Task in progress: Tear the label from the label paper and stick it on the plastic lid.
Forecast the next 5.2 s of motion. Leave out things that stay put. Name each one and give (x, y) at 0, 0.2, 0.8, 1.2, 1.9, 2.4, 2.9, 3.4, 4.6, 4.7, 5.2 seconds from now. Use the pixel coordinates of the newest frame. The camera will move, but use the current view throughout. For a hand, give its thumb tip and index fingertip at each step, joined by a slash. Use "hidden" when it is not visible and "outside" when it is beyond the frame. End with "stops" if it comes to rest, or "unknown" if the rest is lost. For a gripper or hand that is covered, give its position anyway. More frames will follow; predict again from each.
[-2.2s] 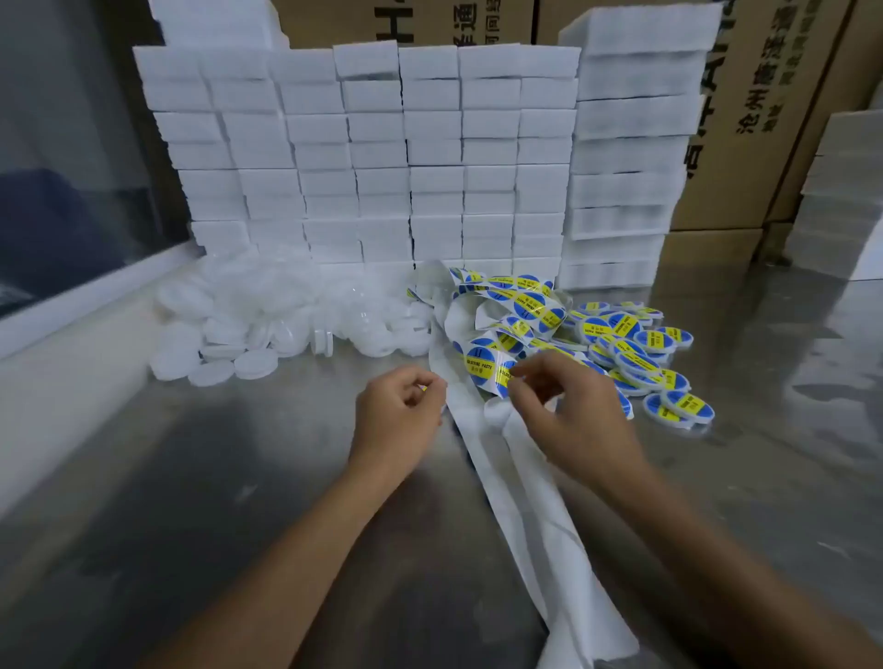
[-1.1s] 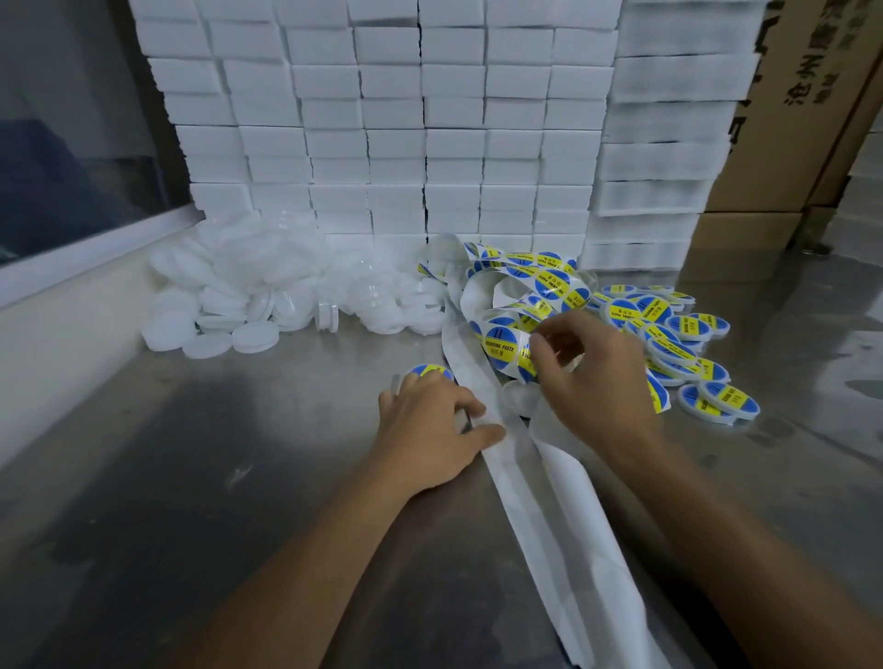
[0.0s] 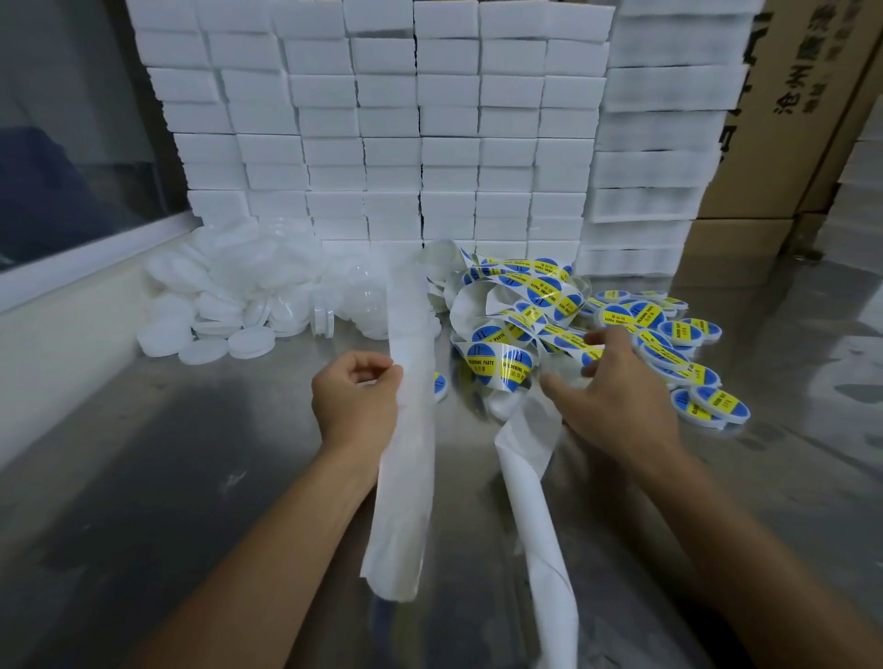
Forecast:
label backing strip with a torn end: (410, 428) (401, 425) (432, 452) (489, 387) (465, 349) (460, 340) (471, 345) (471, 352) (487, 443) stops
round blue and yellow label: hidden (352, 528) (378, 546) (441, 428) (474, 391) (483, 362) (498, 354) (509, 359) (531, 327) (530, 316) (550, 317)
translucent round plastic lid: (251, 342) (251, 342) (251, 342) (251, 342) (251, 342) (251, 342) (251, 342) (251, 342) (257, 338) (257, 338) (273, 341)
left hand: (393, 367)/(391, 363) (410, 371)/(409, 364) unknown
right hand: (542, 368)/(584, 340) (516, 360)/(538, 335) (451, 381)/(465, 343) (531, 344)/(542, 339) (468, 387)/(467, 367) (483, 376)/(488, 373) (488, 372)/(483, 375) (493, 380)/(489, 385) (561, 336)/(557, 328) (555, 340)/(556, 327) (568, 336)/(577, 312)

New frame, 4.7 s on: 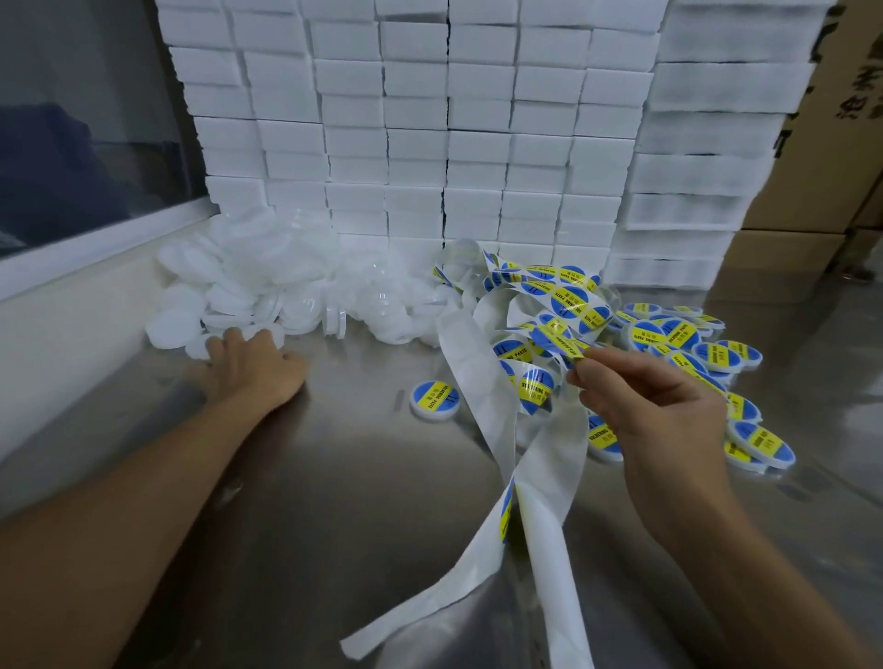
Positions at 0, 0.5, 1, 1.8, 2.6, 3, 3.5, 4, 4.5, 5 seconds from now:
round blue and yellow label: (557, 339) (579, 340) (599, 332) (549, 333) (550, 347) (525, 369) (512, 382) (511, 384) (516, 382) (520, 372)
translucent round plastic lid: (265, 335) (281, 340) (337, 350) (509, 381) (498, 378) (496, 377) (508, 386) (509, 386) (515, 383) (519, 377)
left hand: (285, 352)/(262, 338) (276, 353)/(276, 358) (365, 334)/(370, 339) (483, 393)/(478, 375) (479, 388)/(467, 368) (475, 387)/(467, 371) (484, 394)/(475, 374) (485, 391)/(472, 377) (494, 396)/(482, 378) (499, 401)/(495, 359)
right hand: (583, 367)/(586, 355) (598, 362)/(610, 337) (605, 352)/(612, 342) (525, 381)/(556, 350) (557, 367)/(564, 363) (541, 379)/(539, 384) (532, 387)/(536, 391) (530, 390)/(534, 391) (534, 383)/(540, 389) (522, 383)/(540, 357)

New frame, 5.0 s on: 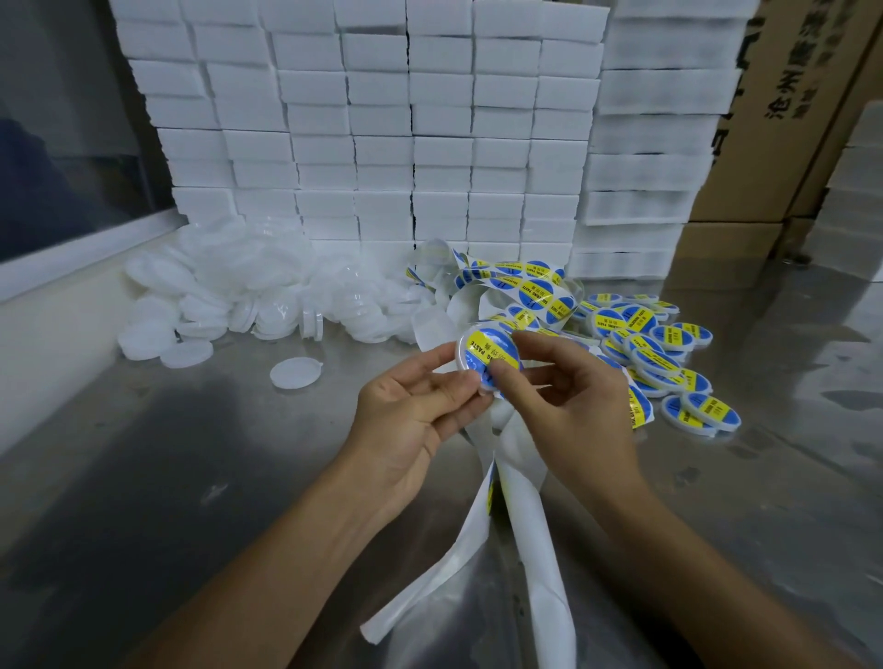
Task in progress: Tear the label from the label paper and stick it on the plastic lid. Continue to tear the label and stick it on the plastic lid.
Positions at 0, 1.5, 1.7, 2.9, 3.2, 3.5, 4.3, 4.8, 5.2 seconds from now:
label backing strip with a torn end: (486, 455) (486, 455) (486, 455) (486, 455) (486, 455) (486, 455) (483, 474) (447, 504) (447, 504)
long curled label backing strip: (519, 469) (519, 469) (519, 469) (519, 469) (519, 469) (519, 469) (519, 469) (498, 439) (479, 449)
round blue and yellow label: (490, 355) (496, 396) (480, 390) (493, 374) (595, 323) (644, 317) hidden hidden hidden
translucent round plastic lid: (487, 356) (496, 396) (480, 390) (493, 374) (595, 323) (644, 317) hidden hidden hidden
left hand: (471, 381)/(466, 345) (475, 388)/(494, 377) (459, 362)/(469, 367) (466, 370)/(465, 353) (533, 427)/(523, 404) (494, 425)/(497, 422) (514, 461)/(502, 437) (549, 439)/(523, 373) (485, 393)/(482, 360)
right hand: (493, 365)/(508, 341) (504, 356)/(529, 391) (496, 371)/(500, 365) (471, 401)/(488, 352) (576, 325)/(585, 314) (633, 316)/(643, 315) (517, 391)/(533, 341) (500, 357)/(492, 358) (494, 376)/(491, 350)

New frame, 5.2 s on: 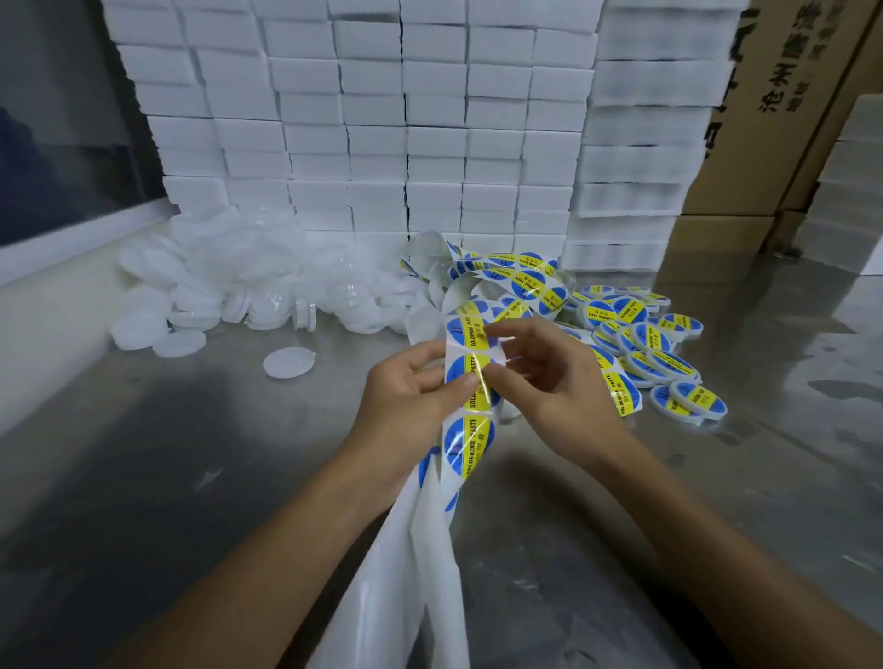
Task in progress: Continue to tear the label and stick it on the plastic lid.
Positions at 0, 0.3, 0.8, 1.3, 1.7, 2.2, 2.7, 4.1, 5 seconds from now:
long curled label backing strip: (469, 435) (500, 416) (493, 417) (462, 409) (470, 424) (471, 422) (460, 422) (515, 461) (515, 461)
translucent round plastic lid: (288, 363) (288, 363) (288, 363) (288, 363) (288, 363) (288, 363) (288, 363) (390, 354) (439, 356)
round blue and yellow label: (469, 441) (509, 393) (487, 365) (493, 376) (504, 367) (516, 358) (527, 349) (538, 301) (508, 315)
left hand: (476, 381)/(474, 348) (517, 406)/(494, 387) (485, 386)/(484, 378) (459, 363)/(463, 360) (467, 381)/(480, 379) (475, 385)/(487, 385) (461, 384)/(472, 383) (366, 358)/(373, 365) (421, 356)/(419, 347)
right hand: (485, 364)/(482, 338) (524, 327)/(519, 314) (500, 359)/(492, 341) (484, 375)/(486, 367) (482, 376)/(478, 377) (499, 378)/(498, 382) (556, 348)/(553, 365) (556, 319)/(574, 282) (533, 327)/(529, 329)

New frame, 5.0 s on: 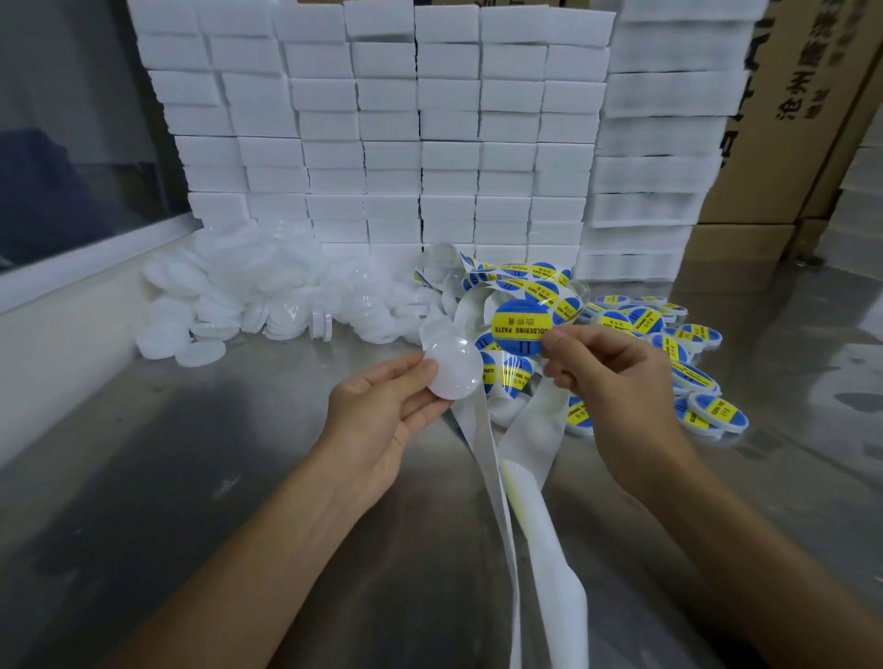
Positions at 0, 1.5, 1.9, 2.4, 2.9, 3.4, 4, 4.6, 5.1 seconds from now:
translucent round plastic lid: (453, 367) (494, 366) (492, 354) (504, 368) (514, 399) (487, 375) (495, 397) (555, 339) (663, 366)
round blue and yellow label: (521, 326) (498, 368) (492, 352) (499, 368) (509, 399) (483, 375) (491, 397) (550, 339) hidden
left hand: (434, 367)/(433, 357) (482, 384)/(479, 362) (487, 383)/(476, 368) (491, 388)/(484, 384) (508, 411)/(492, 408) (461, 374)/(460, 374) (465, 378)/(474, 381) (489, 373)/(494, 378) (482, 435)/(506, 426)
right hand: (546, 338)/(543, 340) (514, 369)/(515, 373) (493, 366)/(497, 338) (502, 356)/(503, 365) (501, 361)/(531, 393) (482, 399)/(491, 354) (503, 367)/(519, 390) (536, 350)/(547, 331) (633, 355)/(644, 362)

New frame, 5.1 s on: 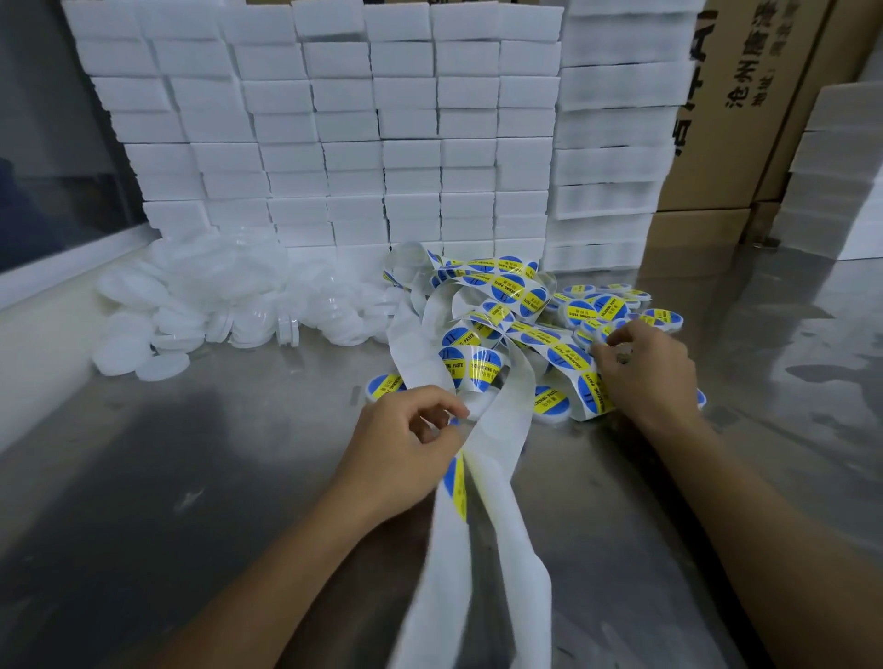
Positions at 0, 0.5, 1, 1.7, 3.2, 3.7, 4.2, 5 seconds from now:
label backing strip with a torn end: (453, 476) (433, 461) (432, 464) (400, 530) stops
long curled label backing strip: (490, 462) (490, 462) (478, 443) (449, 427) (440, 423) (437, 425) stops
left hand: (448, 429)/(470, 419) (432, 420)/(453, 415) (446, 429)/(458, 422) (467, 391)/(468, 370) (446, 381)/(447, 361) (442, 387)/(450, 379) (435, 379)/(428, 369) (449, 383)/(440, 369)
right hand: (595, 341)/(607, 348) (526, 345)/(540, 326) (501, 378)/(493, 372) (460, 383)/(451, 342) (457, 371)/(458, 370) (457, 377)/(464, 382) (449, 373)/(456, 372) (464, 374)/(476, 379)

